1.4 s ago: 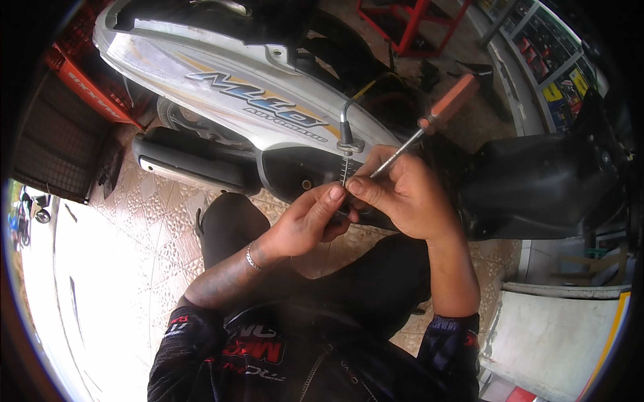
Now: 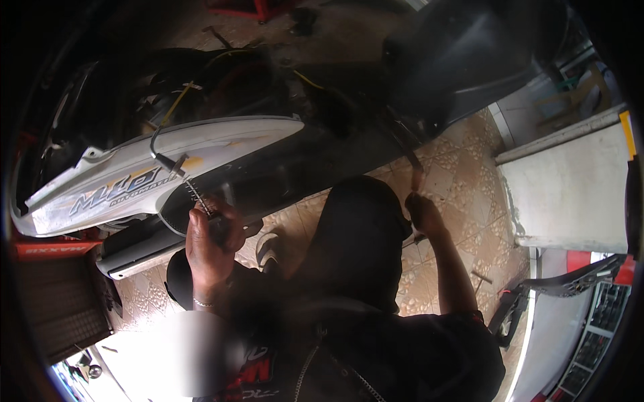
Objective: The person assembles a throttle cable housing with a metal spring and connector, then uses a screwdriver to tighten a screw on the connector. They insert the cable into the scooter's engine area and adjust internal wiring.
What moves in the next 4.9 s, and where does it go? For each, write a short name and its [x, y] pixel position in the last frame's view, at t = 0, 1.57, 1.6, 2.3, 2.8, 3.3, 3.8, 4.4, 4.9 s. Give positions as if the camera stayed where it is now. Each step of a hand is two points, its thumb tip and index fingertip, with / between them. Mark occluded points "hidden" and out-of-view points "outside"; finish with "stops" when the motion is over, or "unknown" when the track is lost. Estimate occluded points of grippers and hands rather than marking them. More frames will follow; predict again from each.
throttle cable with spring and metal connector: [181, 171] [189, 152] [186, 154] [196, 159] [195, 159] [203, 154] [203, 153] [213, 156] [202, 158]
left hand: [185, 211]/[222, 213] [234, 222]/[210, 169] [234, 222]/[214, 170] [232, 217]/[232, 179] [228, 214]/[232, 180] [228, 213]/[234, 180] [227, 213]/[234, 179] [234, 209]/[238, 180] [230, 213]/[229, 174]
right hand: [412, 202]/[411, 202] [221, 214]/[216, 198] [220, 214]/[216, 199] [203, 152]/[165, 159] [207, 167]/[168, 155] [213, 161]/[191, 145] [214, 160]/[194, 139] [237, 153]/[204, 128] [218, 179]/[199, 174]

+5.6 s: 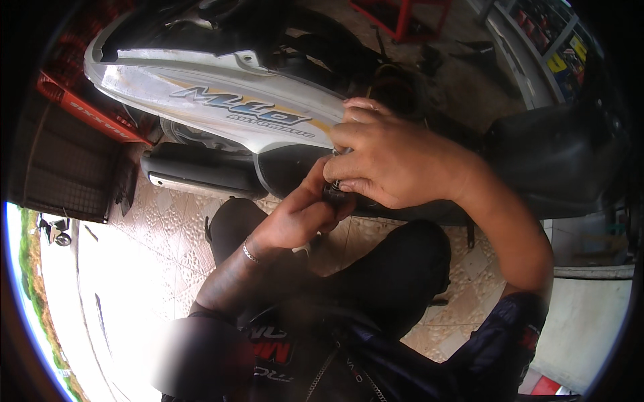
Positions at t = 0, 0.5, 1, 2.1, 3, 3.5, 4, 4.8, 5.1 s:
red-handled screwdriver: hidden hidden hidden hidden [500, 277] [467, 228] [446, 228] [429, 247] [429, 249]
throttle cable with spring and metal connector: [339, 161] [335, 170] [347, 156] [332, 130] [353, 140] [345, 138] [349, 137] stops
left hand: [327, 215]/[352, 172] [313, 161]/[352, 156] [323, 152]/[349, 158] [317, 145]/[337, 162] [340, 156]/[354, 171] [330, 154]/[345, 168] [335, 155]/[349, 168] [337, 160]/[351, 171] [338, 160]/[351, 171]
right hand: [346, 187]/[335, 177] [351, 170]/[327, 155] [364, 162]/[336, 136] [478, 250]/[480, 245] [492, 264]/[489, 255] [394, 225]/[417, 210] [370, 215]/[378, 203] [355, 216]/[364, 205] [354, 217]/[365, 208]

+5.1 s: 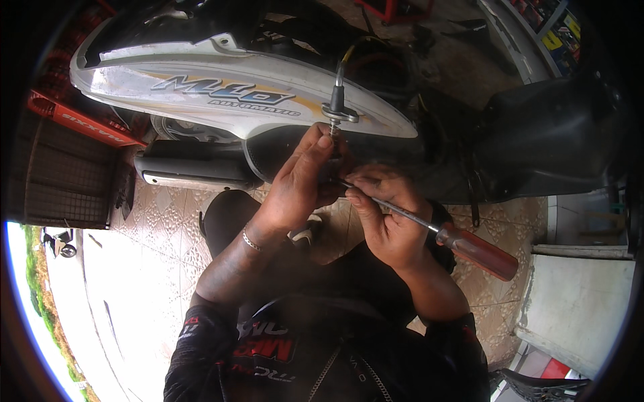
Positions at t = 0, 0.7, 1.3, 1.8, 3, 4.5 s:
red-handled screwdriver: [430, 226] [420, 240] [402, 52] [402, 81] [411, 254] [398, 268]
throttle cable with spring and metal connector: [338, 116] [336, 121] [335, 131] [331, 145] [330, 137] [326, 130]
left hand: [325, 137]/[341, 148] [321, 143]/[335, 155] [326, 151]/[341, 156] [324, 163]/[347, 155] [322, 156]/[339, 155] [315, 151]/[335, 143]
right hand: [346, 196]/[357, 185] [338, 199]/[349, 189] [341, 113]/[388, 137] [340, 141]/[386, 157] [335, 205]/[349, 196] [335, 208]/[345, 200]

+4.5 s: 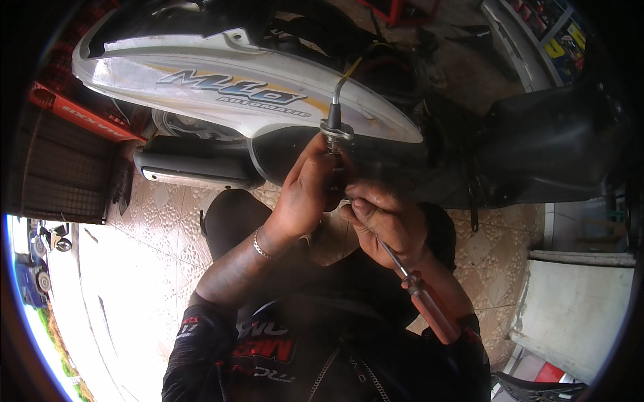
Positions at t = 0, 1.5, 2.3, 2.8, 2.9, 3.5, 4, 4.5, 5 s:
red-handled screwdriver: [404, 272] [392, 265] [424, 248] [422, 228] [428, 204] [439, 197] [426, 250] [386, 273] [424, 172]
right hand: [343, 211]/[354, 204] [336, 205]/[348, 197] [352, 198]/[364, 191] [344, 191]/[354, 186] [344, 184]/[354, 180] [355, 184]/[365, 179] [349, 202]/[364, 198] [338, 213]/[346, 202] [347, 177]/[357, 174]

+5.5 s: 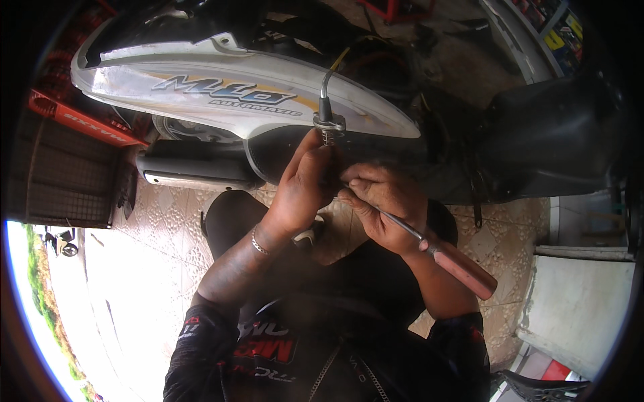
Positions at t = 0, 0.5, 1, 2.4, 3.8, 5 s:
red-handled screwdriver: [418, 237] [375, 266] [416, 154] [414, 203] [410, 212] [448, 284]
throttle cable with spring and metal connector: [327, 124] [320, 121] [326, 127] [319, 125] [322, 122] [313, 115]
right hand: [342, 194]/[353, 188] [328, 207]/[334, 199] [339, 170]/[349, 168] [333, 193]/[347, 184] [329, 192]/[340, 184] [433, 266]/[438, 267]

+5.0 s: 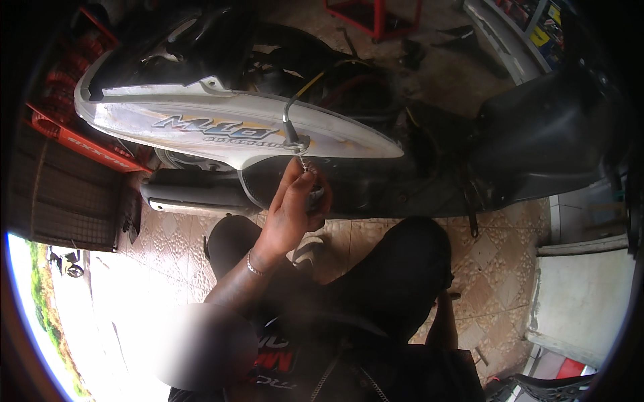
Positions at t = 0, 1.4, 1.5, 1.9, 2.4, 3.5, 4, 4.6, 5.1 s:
throttle cable with spring and metal connector: [298, 145] [289, 68] [281, 54] outside [359, 6] [358, 18] [352, 23] [328, 33] [306, 45]
left hand: [307, 170]/[317, 177] [279, 112]/[285, 99] [274, 101]/[275, 78] [298, 107]/[255, 62] [294, 125]/[248, 75] [305, 154]/[260, 88] stops
right hand: [435, 278]/[440, 279] [295, 81]/[272, 72] [290, 56]/[272, 53] [343, 14]/[338, 10] [340, 62]/[335, 61] [343, 87]/[342, 73] [348, 93]/[337, 82] [335, 77]/[317, 76] [341, 96]/[309, 67]

